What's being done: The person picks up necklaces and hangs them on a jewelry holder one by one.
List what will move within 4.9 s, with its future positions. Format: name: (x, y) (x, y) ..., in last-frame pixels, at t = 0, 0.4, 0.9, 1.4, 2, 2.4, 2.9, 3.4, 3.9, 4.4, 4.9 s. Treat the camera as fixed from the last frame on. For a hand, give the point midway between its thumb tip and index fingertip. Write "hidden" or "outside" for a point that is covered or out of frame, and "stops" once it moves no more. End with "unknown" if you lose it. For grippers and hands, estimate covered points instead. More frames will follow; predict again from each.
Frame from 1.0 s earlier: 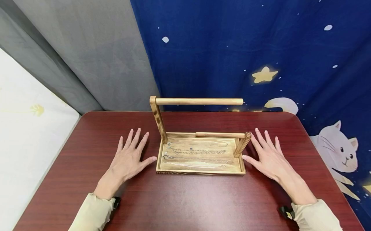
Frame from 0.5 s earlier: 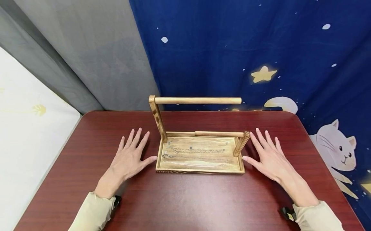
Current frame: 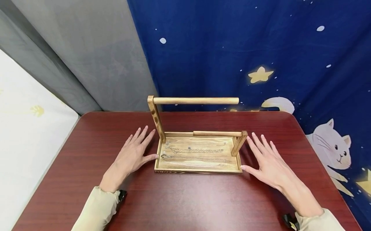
left hand: (153, 144) (153, 142) (154, 141) (156, 141) (157, 141) (158, 140) (159, 140) stops
right hand: (241, 152) (240, 157) (235, 163) (228, 165) (220, 166) (216, 166) (215, 163) (211, 163) (207, 164) (205, 165) (205, 165)

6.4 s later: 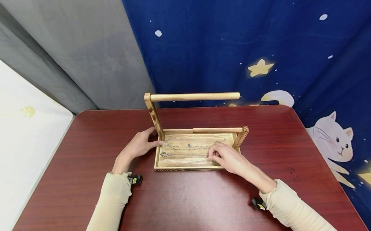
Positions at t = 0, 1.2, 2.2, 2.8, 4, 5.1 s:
bright silver chain necklace: (200, 160) (201, 161) (205, 162) (213, 159) (230, 151) (248, 144)
right hand: (206, 158) (205, 160) (209, 154) (215, 146) (237, 141) (257, 136)

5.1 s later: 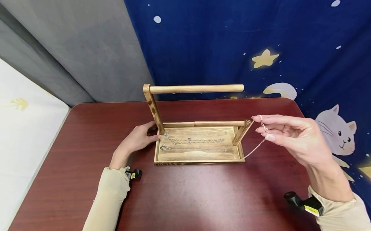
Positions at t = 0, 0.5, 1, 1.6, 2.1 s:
bright silver chain necklace: (253, 139) (256, 132) (262, 125) (258, 112) (254, 100)
right hand: (262, 130) (271, 121) (276, 109) (270, 93) (267, 81)

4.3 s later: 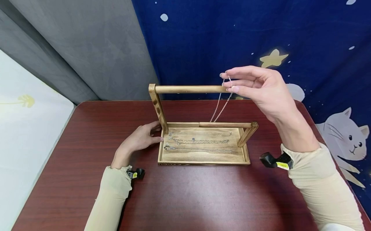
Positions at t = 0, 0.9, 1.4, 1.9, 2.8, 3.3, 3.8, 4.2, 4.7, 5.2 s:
bright silver chain necklace: (221, 101) (199, 105) (192, 103) (186, 104) (174, 108) (172, 109) stops
right hand: (227, 80) (198, 83) (186, 82) (176, 83) (165, 91) (166, 97) (166, 103) (168, 104) (175, 105) (181, 108)

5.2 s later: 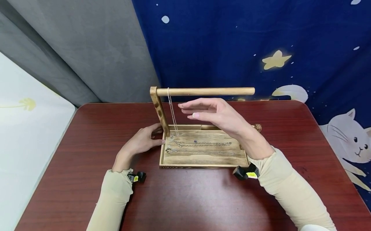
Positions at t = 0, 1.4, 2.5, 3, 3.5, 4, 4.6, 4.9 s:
right hand: (183, 111) (208, 120) (218, 131) (222, 139) (224, 143) (223, 146) (220, 149) (218, 149)

